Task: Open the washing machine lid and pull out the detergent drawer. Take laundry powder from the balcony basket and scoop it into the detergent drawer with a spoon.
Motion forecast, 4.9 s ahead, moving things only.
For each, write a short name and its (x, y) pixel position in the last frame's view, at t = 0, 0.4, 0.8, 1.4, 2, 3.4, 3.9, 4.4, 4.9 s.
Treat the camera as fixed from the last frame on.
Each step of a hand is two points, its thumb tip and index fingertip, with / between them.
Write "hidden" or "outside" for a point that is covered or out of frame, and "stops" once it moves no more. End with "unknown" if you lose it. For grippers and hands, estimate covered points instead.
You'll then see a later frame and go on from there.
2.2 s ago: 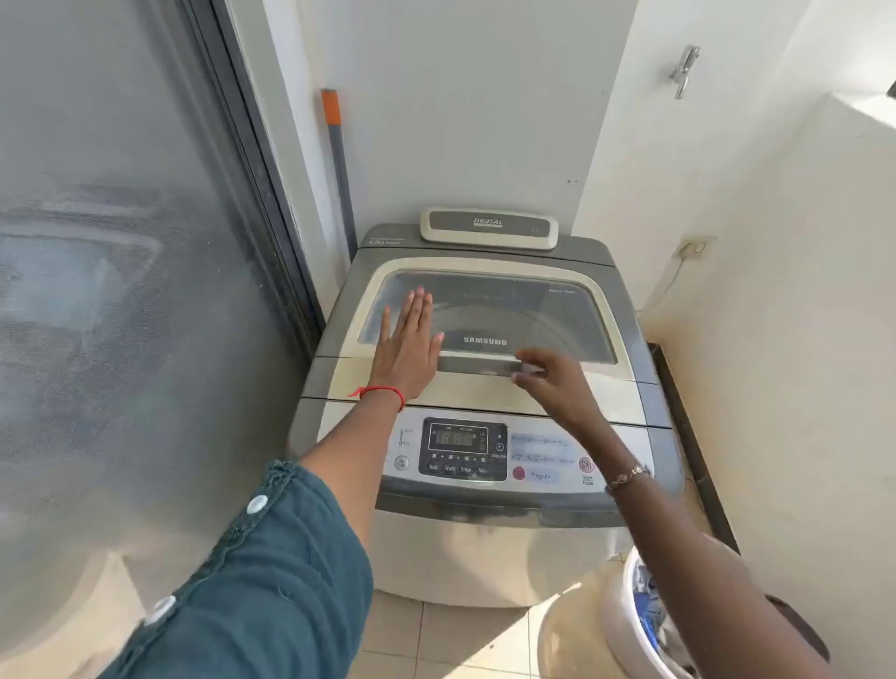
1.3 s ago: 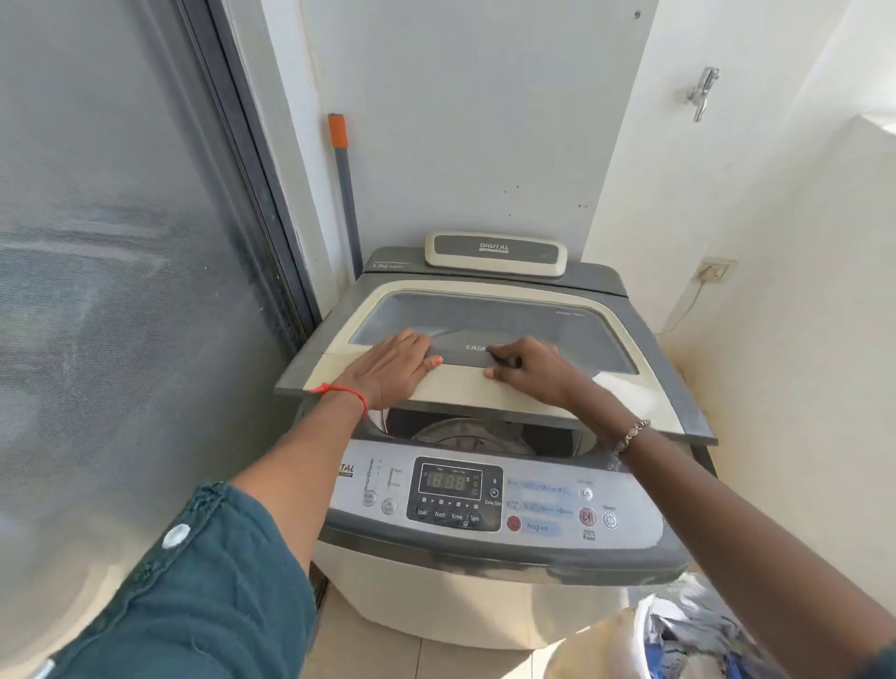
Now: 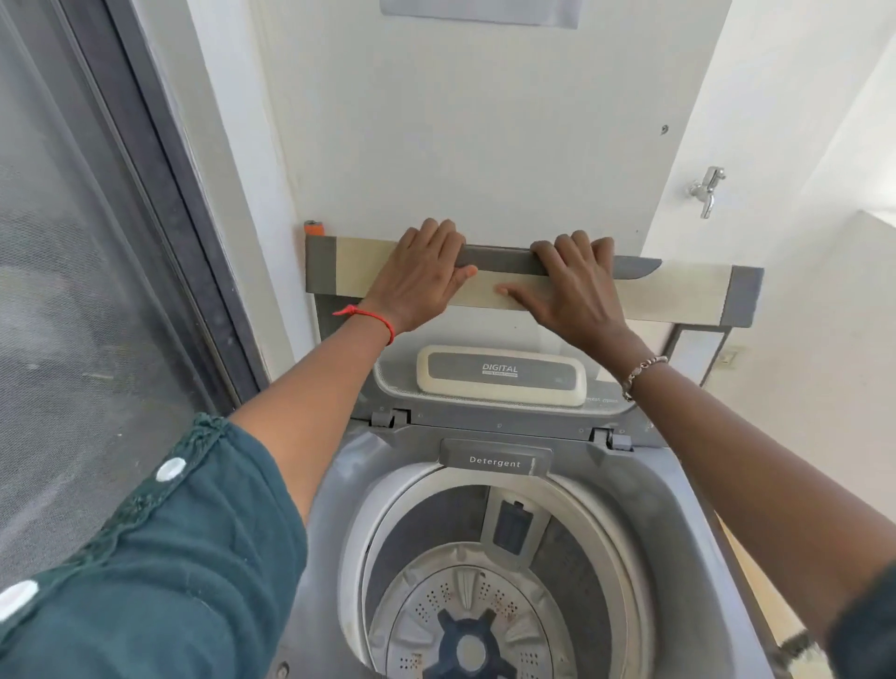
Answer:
grey detergent drawer: (496, 459) (496, 459) (496, 459) (496, 459) (495, 458) (496, 463) (494, 475) (493, 479) (481, 474)
left hand: (469, 264)/(445, 256) (463, 284)/(452, 257) (437, 305)/(437, 241) (470, 434)/(468, 396) (471, 439)/(475, 457) (473, 443)/(474, 461) (472, 462)/(480, 482) (475, 477)/(480, 487) (616, 459)/(612, 476)
right hand: (507, 282)/(545, 264) (529, 291)/(541, 274) (559, 310)/(552, 265) (528, 414)/(524, 408) (520, 450)/(512, 468) (516, 448)/(517, 457) (521, 463)/(518, 475) (519, 483)/(517, 484) (632, 512)/(620, 515)

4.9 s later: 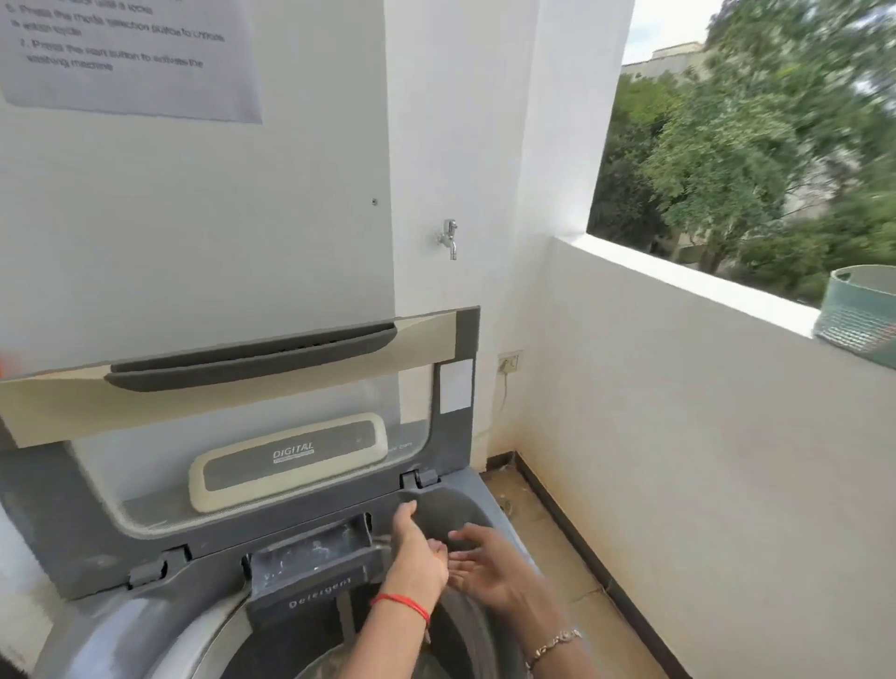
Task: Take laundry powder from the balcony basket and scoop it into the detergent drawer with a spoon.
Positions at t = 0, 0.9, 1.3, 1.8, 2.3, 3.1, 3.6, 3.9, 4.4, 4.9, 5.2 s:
orange and white laundry powder bag: hidden outside outside outside outside (839, 436) (674, 438) (516, 435) (296, 582) (277, 637) (256, 643)
metal spoon: hidden outside outside outside outside outside (881, 357) (637, 390) (323, 536) (318, 596) (316, 576)
left hand: (420, 500)/(427, 514) outside outside outside outside (781, 426)/(846, 419) (640, 434)/(658, 429) (476, 429)/(521, 407) (220, 577)/(283, 536) (194, 625)/(252, 597) (176, 647)/(237, 612)
right hand: (446, 544)/(440, 550) outside outside outside outside outside outside (675, 369)/(667, 380) (349, 524)/(332, 534) (325, 607)/(320, 609) (335, 573)/(340, 554)

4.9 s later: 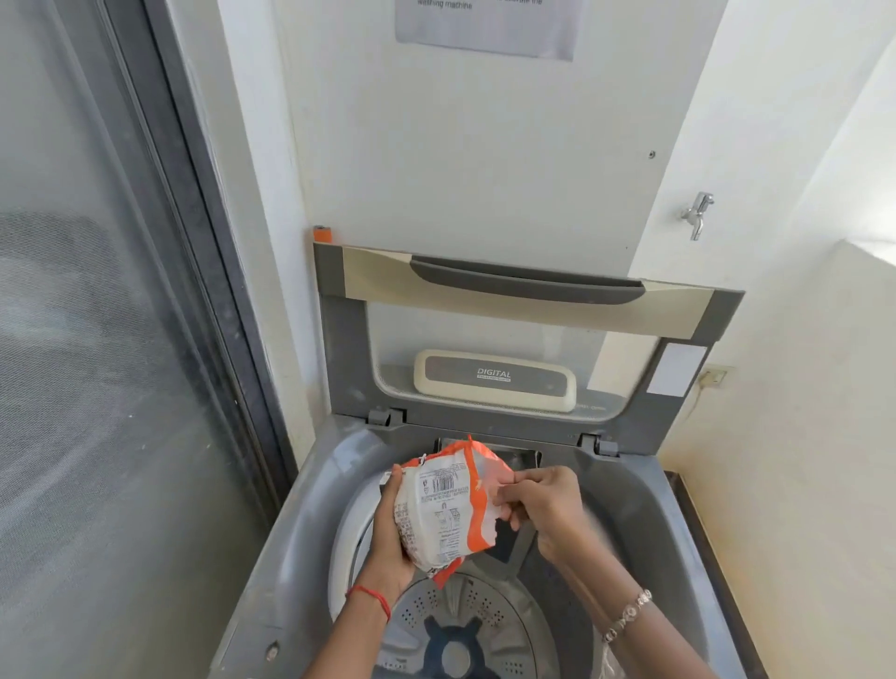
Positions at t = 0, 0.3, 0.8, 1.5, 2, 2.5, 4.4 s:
orange and white laundry powder bag: (448, 510) (429, 506) (400, 506) (413, 502) (578, 457) outside hidden
metal spoon: (497, 493) (498, 477) (521, 444) (518, 452) (705, 431) outside hidden
left hand: (402, 468)/(440, 471) (384, 477)/(423, 477) (358, 490)/(394, 479) (372, 486)/(411, 477) (527, 426)/(574, 427) outside (885, 469)/outside
right hand: (502, 504)/(500, 503) (516, 482)/(523, 470) (551, 451)/(559, 443) (534, 460)/(530, 457) (713, 421)/(724, 418) outside outside

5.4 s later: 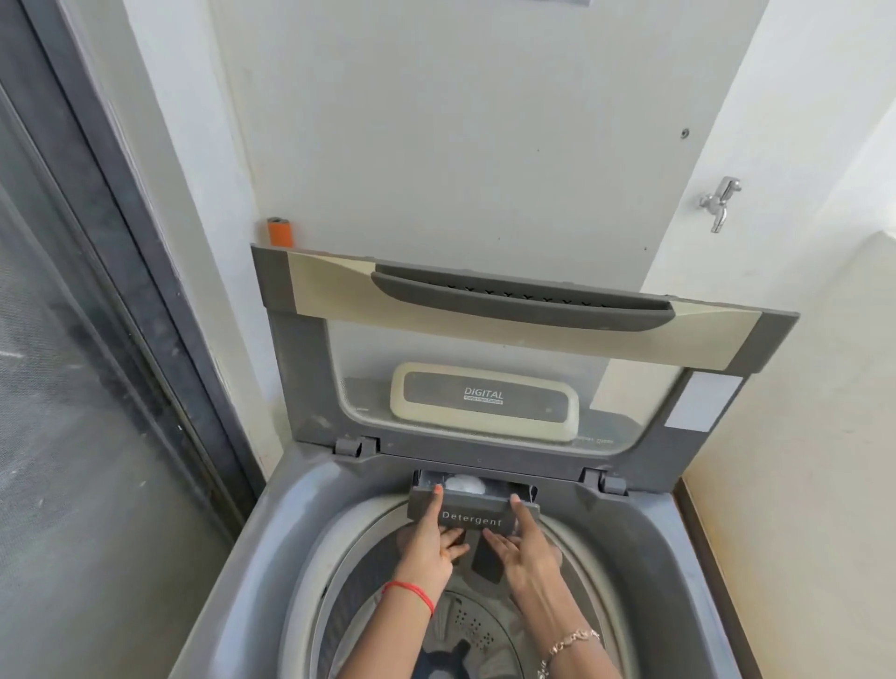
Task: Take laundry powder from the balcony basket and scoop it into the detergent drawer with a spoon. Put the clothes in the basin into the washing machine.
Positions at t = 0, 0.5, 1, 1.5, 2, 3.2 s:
left hand: (450, 494)/(447, 515) (442, 472)/(453, 490) (506, 468)/(514, 486) outside outside outside
right hand: (501, 501)/(503, 519) (500, 486)/(514, 508) (555, 511)/(544, 515) outside outside outside

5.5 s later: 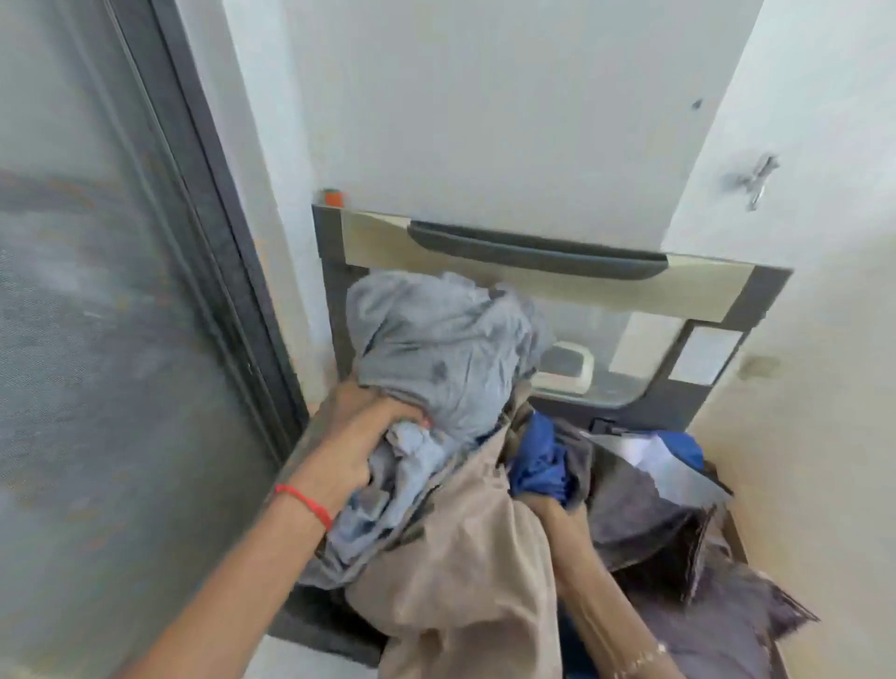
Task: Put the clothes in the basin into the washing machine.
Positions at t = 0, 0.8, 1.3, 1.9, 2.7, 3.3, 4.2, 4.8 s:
large bundle of grey, brown and blue clothes: (490, 483) (556, 565) (588, 576) (568, 497) (556, 566) (561, 566) (492, 512) (549, 579)
left hand: (414, 412)/(411, 383) (550, 552)/(504, 556) (626, 592)/(573, 582) (489, 460)/(513, 462) (442, 508)/(425, 516) (462, 533)/(466, 530) (431, 444)/(397, 396) (455, 573)/(434, 480)
right hand: (508, 503)/(522, 475) (699, 547)/(719, 478) (700, 590)/(699, 573) (607, 419)/(620, 414) (472, 542)/(484, 527) (671, 587)/(680, 511) (445, 414)/(433, 401) (654, 554)/(681, 497)

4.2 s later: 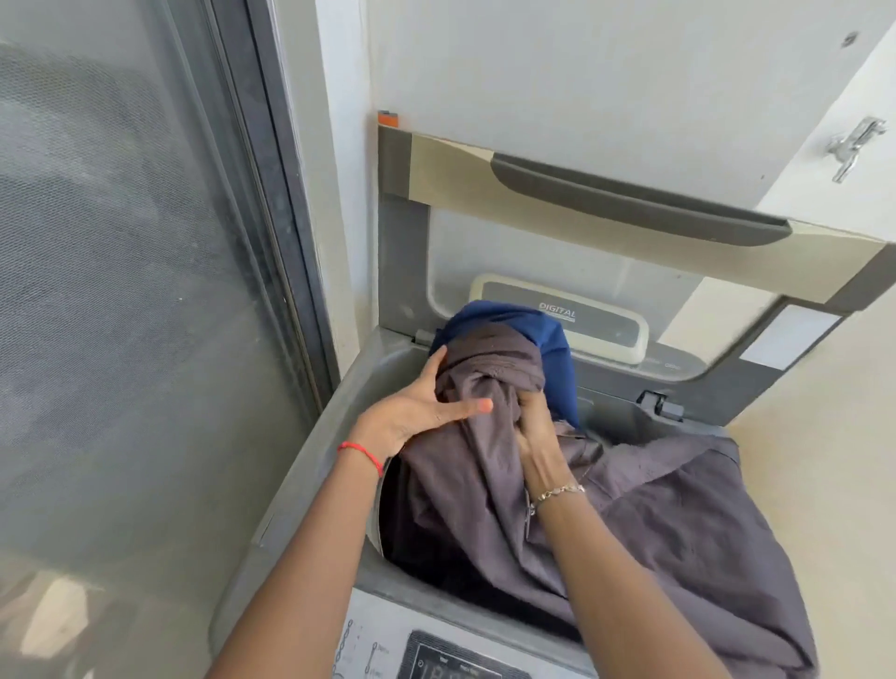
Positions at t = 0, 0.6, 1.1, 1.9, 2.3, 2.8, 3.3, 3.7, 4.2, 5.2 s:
large bundle of grey, brown and blue clothes: (539, 476) (581, 542) (589, 517) (536, 539) (552, 542) stops
small bundle of light blue and navy clothes: hidden hidden hidden hidden outside outside outside outside outside (609, 535)
left hand: (488, 403)/(447, 349) (491, 529)/(471, 436) (530, 513)/(509, 422) (524, 513)/(502, 471) (674, 523)/(673, 515) outside outside outside outside (607, 524)/(569, 469)
right hand: (498, 373)/(485, 358) (699, 531)/(730, 479) (645, 423)/(617, 394) (603, 544)/(603, 552) outside/(872, 613) outside outside outside outside (601, 490)/(588, 496)

